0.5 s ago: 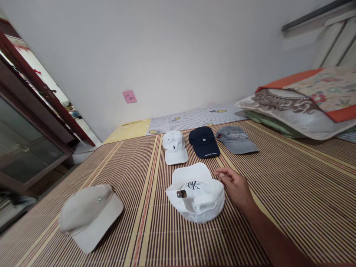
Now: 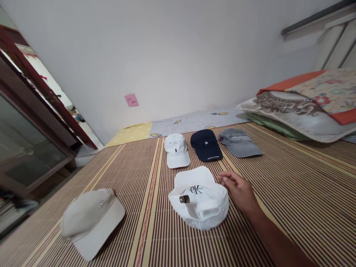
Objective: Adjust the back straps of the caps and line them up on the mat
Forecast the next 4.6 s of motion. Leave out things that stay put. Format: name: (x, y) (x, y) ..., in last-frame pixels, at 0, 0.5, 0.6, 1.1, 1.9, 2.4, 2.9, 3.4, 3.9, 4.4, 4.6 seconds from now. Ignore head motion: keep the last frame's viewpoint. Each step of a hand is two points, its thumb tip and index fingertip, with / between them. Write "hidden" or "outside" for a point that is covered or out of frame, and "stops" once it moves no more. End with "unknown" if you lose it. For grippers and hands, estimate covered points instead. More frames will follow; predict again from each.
white CK baseball cap: (200, 200) (200, 200) (200, 200) (201, 199) (201, 198) (198, 198) (197, 195) (202, 194) (204, 192) stops
right hand: (222, 177)/(219, 175) (225, 175)/(222, 173) (225, 174)/(222, 173) (225, 176)/(222, 174) (226, 176)/(223, 175) (213, 208)/(208, 193) (213, 208)/(216, 205) (206, 170)/(205, 183) (205, 172)/(208, 183) (207, 178)/(209, 186) (206, 177)/(210, 186)

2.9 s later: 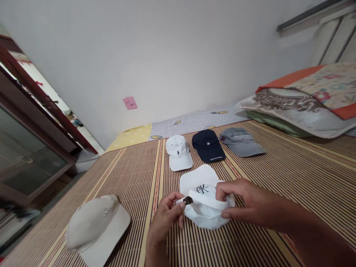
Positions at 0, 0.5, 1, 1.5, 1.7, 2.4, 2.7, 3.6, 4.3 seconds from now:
white CK baseball cap: (205, 199) (210, 198) (211, 195) (211, 194) (212, 194) (210, 196) stops
left hand: (186, 200)/(185, 204) (193, 200)/(191, 204) (201, 194)/(197, 200) (202, 194)/(197, 199) (200, 194)/(198, 198) stops
right hand: (223, 213)/(226, 211) (214, 174)/(213, 187) (212, 176)/(216, 186) (214, 181)/(217, 190) (214, 181)/(218, 190) (213, 184)/(215, 188) (212, 186)/(214, 192) (213, 191)/(213, 198) (214, 194)/(214, 202)

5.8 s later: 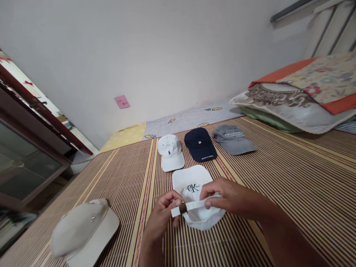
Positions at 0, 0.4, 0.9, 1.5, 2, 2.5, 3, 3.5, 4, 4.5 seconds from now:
left hand: (181, 199)/(182, 207) (184, 197)/(184, 206) (184, 196)/(185, 204) (185, 197)/(185, 203) (186, 196)/(186, 204) (173, 188)/(186, 200) (179, 203)/(178, 204) (176, 197)/(175, 202) (173, 197)/(178, 198) (184, 203)/(179, 206)
right hand: (208, 205)/(206, 210) (203, 204)/(204, 215) (210, 193)/(208, 196) (201, 207)/(206, 212) (196, 209)/(206, 218) (196, 206)/(205, 219) (202, 195)/(202, 198) (209, 196)/(206, 198) (208, 202)/(206, 203) (208, 204)/(206, 203)

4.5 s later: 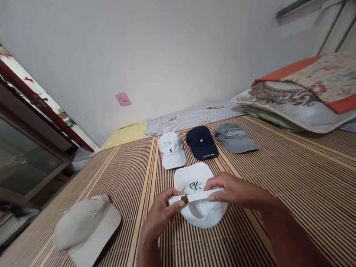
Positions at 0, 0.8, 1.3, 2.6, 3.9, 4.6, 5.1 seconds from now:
white CK baseball cap: (200, 196) (201, 196) (199, 195) (205, 207) (202, 234) (199, 212) (200, 206)
left hand: (186, 200)/(181, 202) (184, 203)/(179, 202) (179, 200)/(177, 195) (191, 216)/(186, 218) (151, 197)/(154, 205) unknown
right hand: (210, 200)/(207, 200) (210, 196)/(207, 197) (211, 200)/(210, 198) (207, 206)/(208, 205) (234, 215)/(227, 223) (230, 167)/(194, 180) (216, 157)/(192, 163)

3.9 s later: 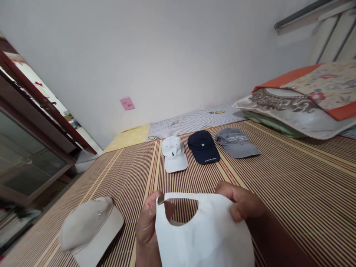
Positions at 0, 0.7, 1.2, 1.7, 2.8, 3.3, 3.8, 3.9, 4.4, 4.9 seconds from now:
white CK baseball cap: (204, 234) (201, 213) (202, 208) (197, 208) (203, 205) (199, 205) (207, 202) (206, 202) (197, 203) (192, 202)
right hand: (234, 216)/(228, 224) (230, 170)/(196, 182) (218, 161)/(194, 166) (218, 176)/(191, 181) (217, 159)/(197, 157) (211, 167)/(193, 167) (218, 162)/(197, 163) (217, 162)/(197, 163) (213, 171)/(204, 161) (202, 163)/(185, 165)

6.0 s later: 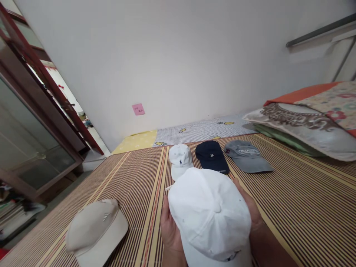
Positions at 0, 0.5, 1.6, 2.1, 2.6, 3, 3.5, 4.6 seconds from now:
white CK baseball cap: (211, 219) (218, 213) (209, 203) (209, 201) (201, 200) (205, 201) (207, 201) (181, 192)
left hand: (168, 193)/(182, 180) (183, 191)/(194, 182) (180, 192)/(188, 184) (182, 193)/(187, 185) (177, 193)/(183, 184) (180, 193)/(190, 186) (182, 194)/(192, 187) (159, 193)/(165, 182)
right hand: (228, 178)/(215, 180) (234, 171)/(214, 169) (224, 175)/(203, 175) (224, 174)/(204, 172) (223, 174)/(205, 171) (225, 174)/(199, 174) (229, 170)/(200, 170) (209, 200)/(201, 197)

